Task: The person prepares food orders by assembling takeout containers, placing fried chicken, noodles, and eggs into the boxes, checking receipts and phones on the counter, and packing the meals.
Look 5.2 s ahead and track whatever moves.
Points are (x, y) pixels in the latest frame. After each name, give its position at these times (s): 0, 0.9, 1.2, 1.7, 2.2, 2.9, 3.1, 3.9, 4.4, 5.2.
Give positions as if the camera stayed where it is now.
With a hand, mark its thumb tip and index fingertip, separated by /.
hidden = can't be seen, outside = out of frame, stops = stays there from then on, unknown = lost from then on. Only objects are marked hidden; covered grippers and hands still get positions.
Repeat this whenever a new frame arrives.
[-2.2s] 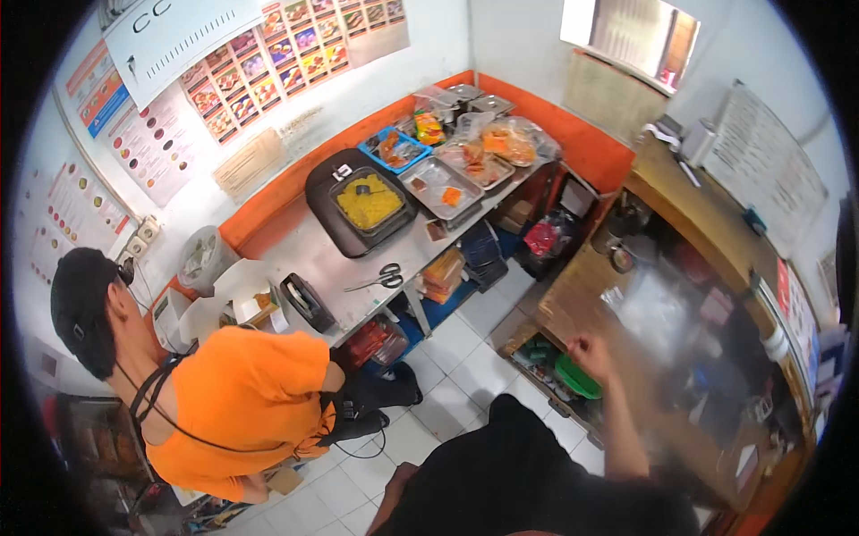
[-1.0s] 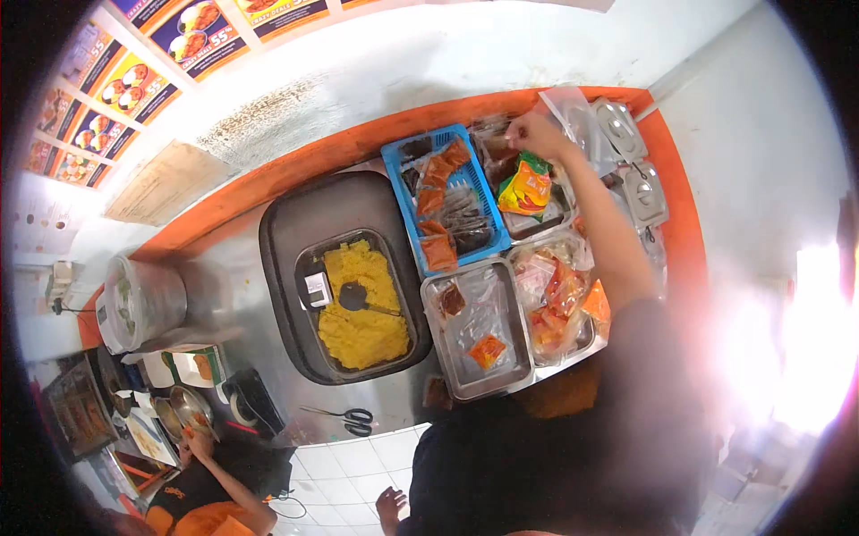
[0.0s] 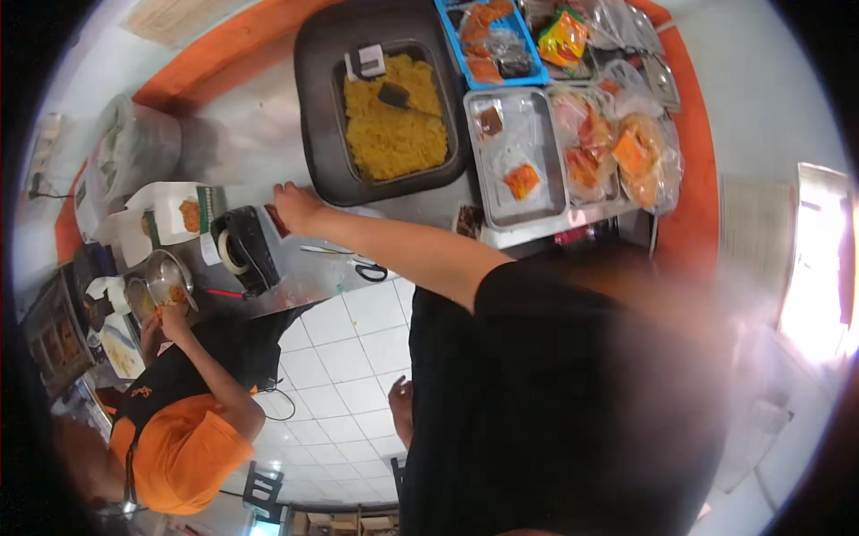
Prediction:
dark brown sauce packet: (468, 221) (451, 253) (405, 345) (363, 513) (263, 493) (119, 319) (113, 286) (116, 282) (116, 282) hidden
left hand: (407, 376)/(408, 369) (450, 262)/(438, 243) (403, 354)/(397, 345) (360, 514)/(358, 512) (273, 496)/(271, 493) (233, 457)/(240, 458) (200, 432)/(205, 433) (192, 395)/(196, 392) (215, 376)/(217, 375) (269, 369)/(268, 371)
right hand: (288, 213)/(286, 200) (459, 228)/(460, 225) (411, 341)/(409, 334) (355, 518)/(351, 510) (255, 490)/(253, 483) (118, 321)/(119, 316) (113, 284)/(110, 276) (289, 439)/(291, 438) (309, 445)/(312, 441) (323, 459)/(320, 457)

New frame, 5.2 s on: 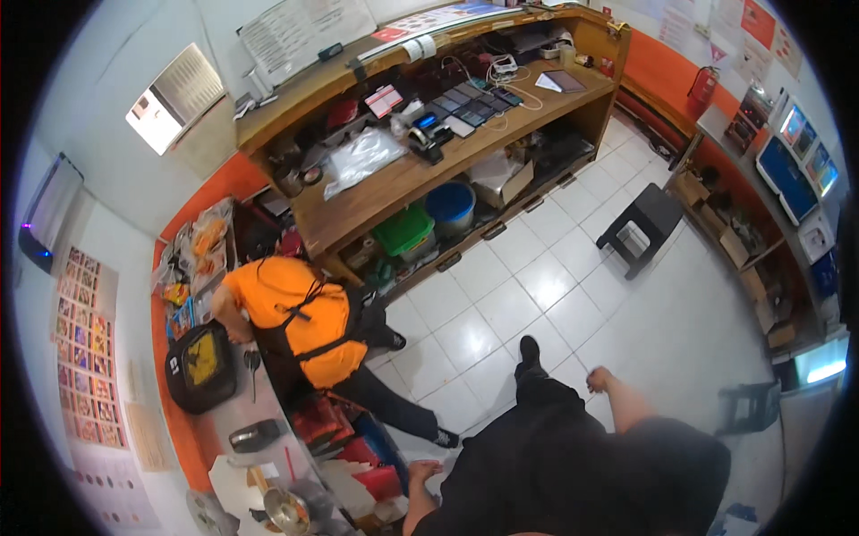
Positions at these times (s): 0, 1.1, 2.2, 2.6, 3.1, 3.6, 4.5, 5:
black mesh food cover: (201, 366) (201, 366) (201, 366) (201, 366) (204, 368) (146, 363) (143, 365) (151, 371)
left hand: (437, 457)/(441, 459) (454, 309)/(456, 311) (444, 328)/(444, 332) (373, 349)/(373, 352) (325, 343)/(331, 351) (147, 357)/(150, 362) (117, 372)/(125, 376) (225, 362)/(228, 376)
right hand: (588, 378)/(588, 382) (488, 214)/(487, 214) (285, 272)/(288, 280) (236, 325)/(242, 333) (234, 333)/(236, 336) (159, 333)/(162, 338) (195, 339)/(195, 343) (202, 344)/(202, 351)

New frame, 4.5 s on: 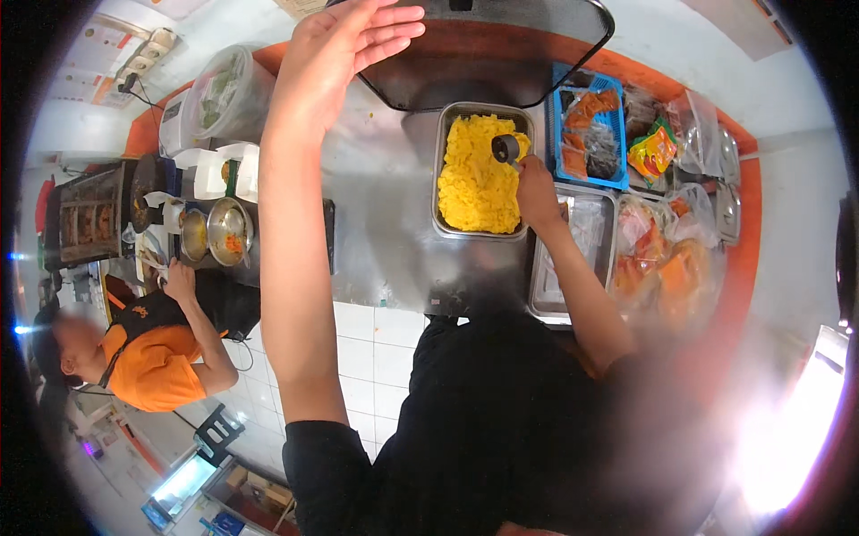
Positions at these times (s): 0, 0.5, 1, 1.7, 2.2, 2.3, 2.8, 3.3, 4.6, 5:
black mesh food cover: (470, 43) (457, 57) (457, 57) (457, 57) (457, 57) (457, 57) (457, 57) (457, 57) (477, 36) (516, 153)
small metal scoop: (506, 149) (484, 170) (485, 175) (454, 217) (477, 205) (474, 209) (458, 201) (450, 205) (511, 195) (667, 232)
left hand: outside (435, 238)/(420, 216) (454, 238)/(433, 213) (451, 236)/(441, 210) (416, 227)/(406, 198) (401, 208)/(395, 175) (404, 149)/(402, 120) (442, 249)/(431, 229) outside (450, 224)/(482, 200)
right hand: (523, 171)/(520, 163) (509, 179)/(500, 169) (518, 185)/(511, 183) (481, 228)/(471, 217) (497, 214)/(492, 212) (498, 214)/(494, 211) (484, 219)/(478, 209) (477, 223)/(472, 214) (537, 210)/(530, 204) (675, 262)/(671, 250)

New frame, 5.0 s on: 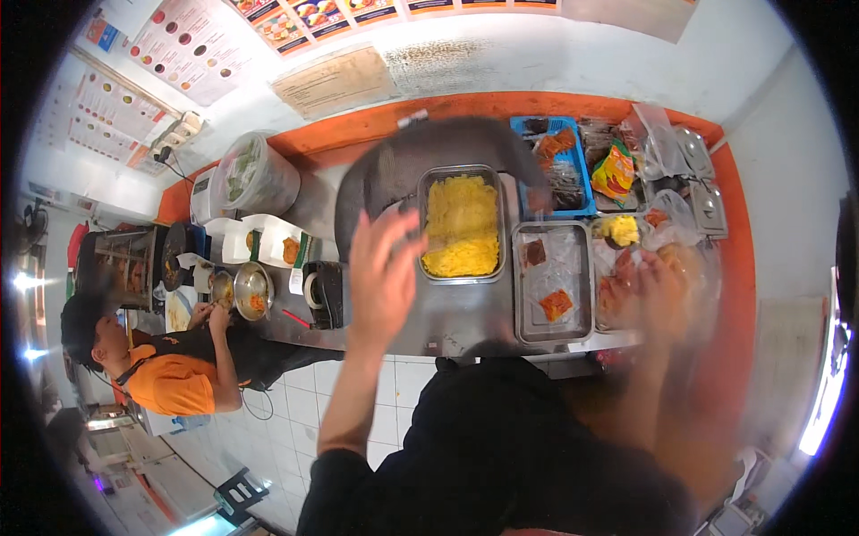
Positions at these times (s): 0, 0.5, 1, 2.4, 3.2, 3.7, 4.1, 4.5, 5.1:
black mesh food cover: (440, 188) (430, 233) (425, 241) stops
small metal scoop: (620, 232) (551, 244) (345, 382) (165, 369) (225, 265) (216, 301) (242, 429) (313, 517) (409, 532)
left hand: (404, 251)/(419, 226) (421, 298)/(415, 279) (389, 419)/(373, 397) (245, 447)/(249, 447) (201, 391)/(204, 387) (196, 376)/(199, 371) (226, 379)/(232, 373) (278, 416)/(286, 410) (390, 453)/(396, 450)
right hand: (640, 259)/(634, 250) (584, 270)/(578, 261) (369, 385)/(365, 379) (171, 376)/(171, 374) (226, 277)/(227, 270) (210, 302)/(210, 301) (242, 437)/(242, 436) (305, 515)/(309, 515) (391, 535)/(403, 532)

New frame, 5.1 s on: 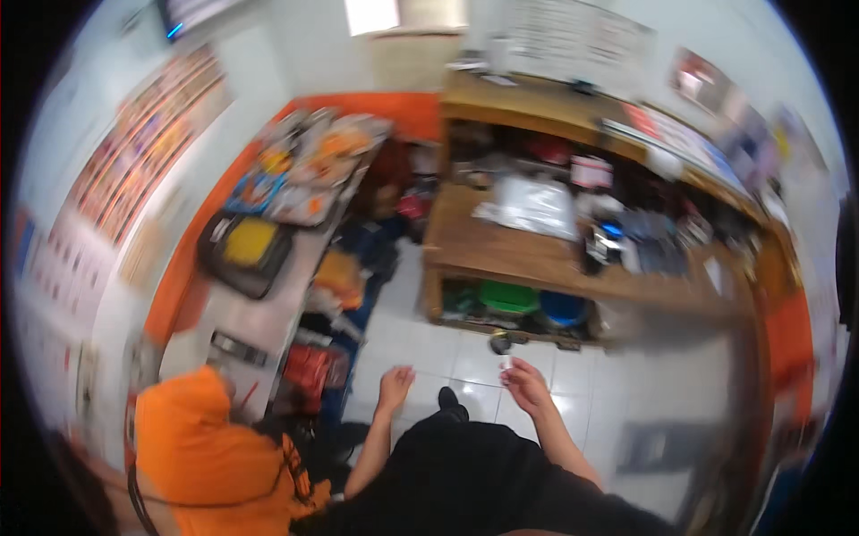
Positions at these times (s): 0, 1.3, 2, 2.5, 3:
black mesh food cover: (244, 252) (200, 177) (239, 251) (309, 210) (309, 210)
small metal scoop: (501, 344) (268, 235) hidden hidden hidden
left hand: (412, 372)/(410, 368) (196, 245)/(200, 241) (276, 327)/(272, 334) (393, 245)/(392, 242) (409, 308)/(402, 309)
right hand: (510, 369)/(508, 357) (282, 234)/(281, 233) (404, 261)/(400, 259) (558, 288)/(551, 296) (644, 211)/(640, 212)

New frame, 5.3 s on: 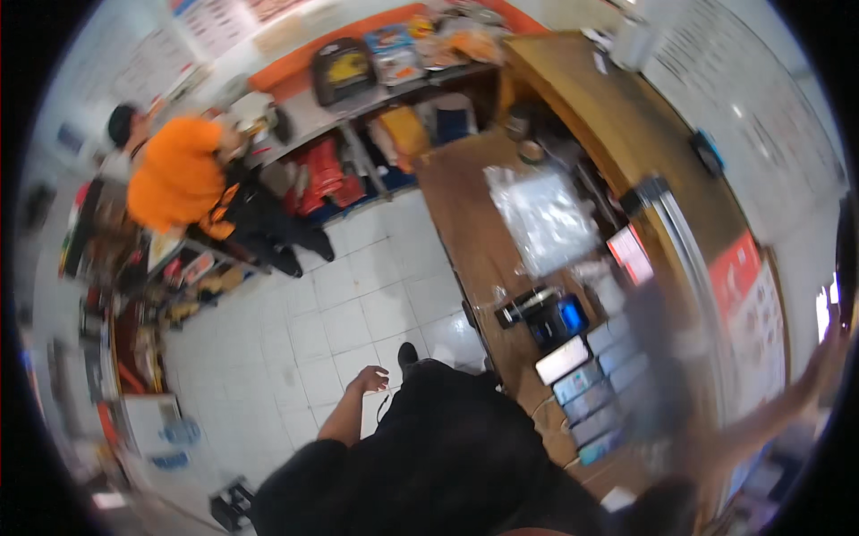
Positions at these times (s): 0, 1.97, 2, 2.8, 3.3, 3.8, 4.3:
left hand: (384, 375)/(388, 370) (367, 379)/(369, 376) (367, 380)/(369, 377) (356, 401)/(359, 399) (341, 468)/(344, 466) (282, 436)/(284, 433) (193, 371)/(194, 368)

